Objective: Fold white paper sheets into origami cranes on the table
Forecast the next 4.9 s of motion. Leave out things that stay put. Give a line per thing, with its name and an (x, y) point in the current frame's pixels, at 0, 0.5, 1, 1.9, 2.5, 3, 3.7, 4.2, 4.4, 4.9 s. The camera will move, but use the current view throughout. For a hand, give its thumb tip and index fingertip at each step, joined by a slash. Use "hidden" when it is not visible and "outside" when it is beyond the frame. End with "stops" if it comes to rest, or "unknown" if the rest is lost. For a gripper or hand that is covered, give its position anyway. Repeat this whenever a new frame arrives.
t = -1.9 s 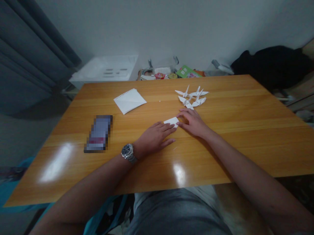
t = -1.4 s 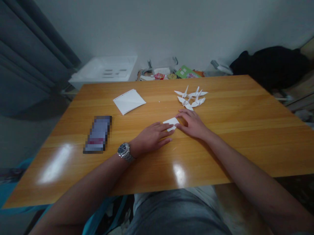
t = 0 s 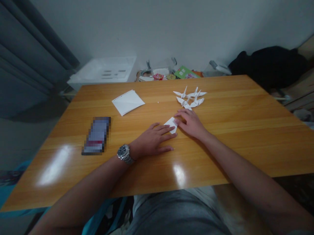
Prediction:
left hand: (172, 150)/(177, 136) (173, 149)/(178, 136) (173, 147)/(178, 136) (170, 142)/(172, 133) (163, 133)/(165, 127) (163, 131)/(164, 127) (164, 127)/(165, 127) (164, 127)/(162, 128) (163, 126)/(162, 128) (166, 130)/(168, 125)
right hand: (176, 120)/(174, 117) (173, 122)/(174, 116) (174, 122)/(174, 116) (174, 126)/(171, 122) (174, 127)/(171, 124) (174, 127)/(171, 124) (172, 129)/(168, 127) (169, 131)/(166, 126) (169, 132)/(165, 129) (172, 130)/(167, 129)

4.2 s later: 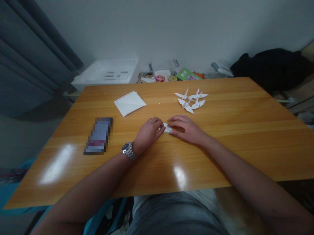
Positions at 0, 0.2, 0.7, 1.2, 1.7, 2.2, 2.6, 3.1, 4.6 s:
left hand: (165, 128)/(164, 129) (165, 127)/(163, 129) (167, 131)/(169, 127) (167, 136)/(170, 128) (167, 138)/(171, 128) (169, 139)/(170, 128) (169, 139)/(170, 128) (167, 137)/(171, 129) (165, 136)/(171, 128)
right hand: (170, 132)/(167, 127) (170, 133)/(166, 131) (173, 131)/(168, 131) (175, 129)/(171, 130) (177, 131)/(173, 129) (181, 129)/(175, 128) (181, 132)/(175, 128) (180, 131)/(174, 129) (183, 132)/(176, 129)

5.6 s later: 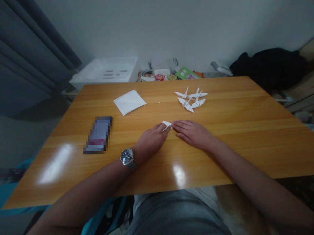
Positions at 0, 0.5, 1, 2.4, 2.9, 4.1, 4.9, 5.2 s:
left hand: (167, 135)/(171, 127) (167, 139)/(169, 129) (167, 139)/(169, 129) (164, 138)/(167, 132) (164, 138)/(167, 132) (164, 139)/(168, 132) (164, 138)/(168, 132) (166, 139)/(169, 130)

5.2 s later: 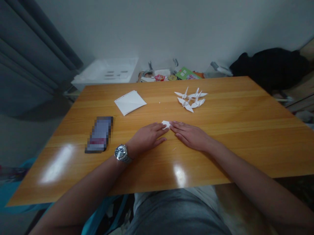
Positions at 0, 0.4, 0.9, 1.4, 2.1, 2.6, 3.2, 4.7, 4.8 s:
small folded white origami paper: (167, 125) (169, 125) (169, 125) (169, 125) (169, 125) (167, 123) (157, 116) (169, 124) (170, 124)
left hand: (166, 139)/(169, 129) (165, 138)/(169, 130) (166, 138)/(169, 130) (165, 138)/(169, 130) (167, 140)/(171, 128) (166, 138)/(169, 126) (157, 126)/(158, 119) (165, 137)/(170, 128) (166, 137)/(170, 128)
right hand: (176, 135)/(169, 127) (182, 130)/(174, 126) (180, 130)/(174, 125) (186, 123)/(181, 120) (190, 120)/(187, 116) (190, 118)/(188, 112) (177, 149)/(167, 157) (178, 126)/(171, 119) (177, 129)/(169, 123)

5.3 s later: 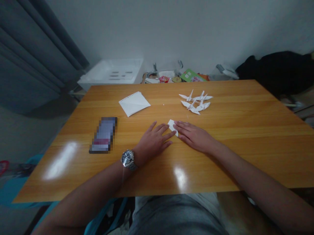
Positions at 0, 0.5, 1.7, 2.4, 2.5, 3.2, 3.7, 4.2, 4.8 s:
right hand: (179, 137)/(173, 127) (178, 137)/(172, 127) (178, 137)/(172, 124) (181, 144)/(173, 130) (181, 142)/(174, 128) (181, 138)/(176, 123) (181, 137)/(175, 124) (179, 130)/(174, 124) (176, 130)/(175, 123)

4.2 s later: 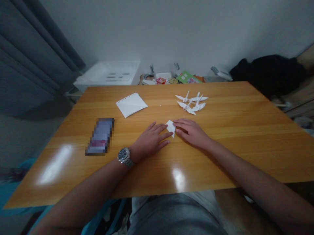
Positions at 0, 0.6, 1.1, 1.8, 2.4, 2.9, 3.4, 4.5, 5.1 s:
left hand: (169, 142)/(173, 134) (170, 141)/(174, 133) (167, 135)/(166, 126) (167, 132)/(169, 127) (169, 133)/(168, 127) (165, 130)/(164, 125) (170, 133)/(169, 124) (170, 133)/(169, 126) (169, 132)/(168, 130)
right hand: (176, 130)/(171, 124) (174, 130)/(172, 123) (172, 133)/(171, 127) (171, 133)/(172, 125) (172, 130)/(173, 132) (173, 130)/(175, 129) (172, 133)/(169, 127) (172, 130)/(172, 131) (172, 131)/(171, 132)

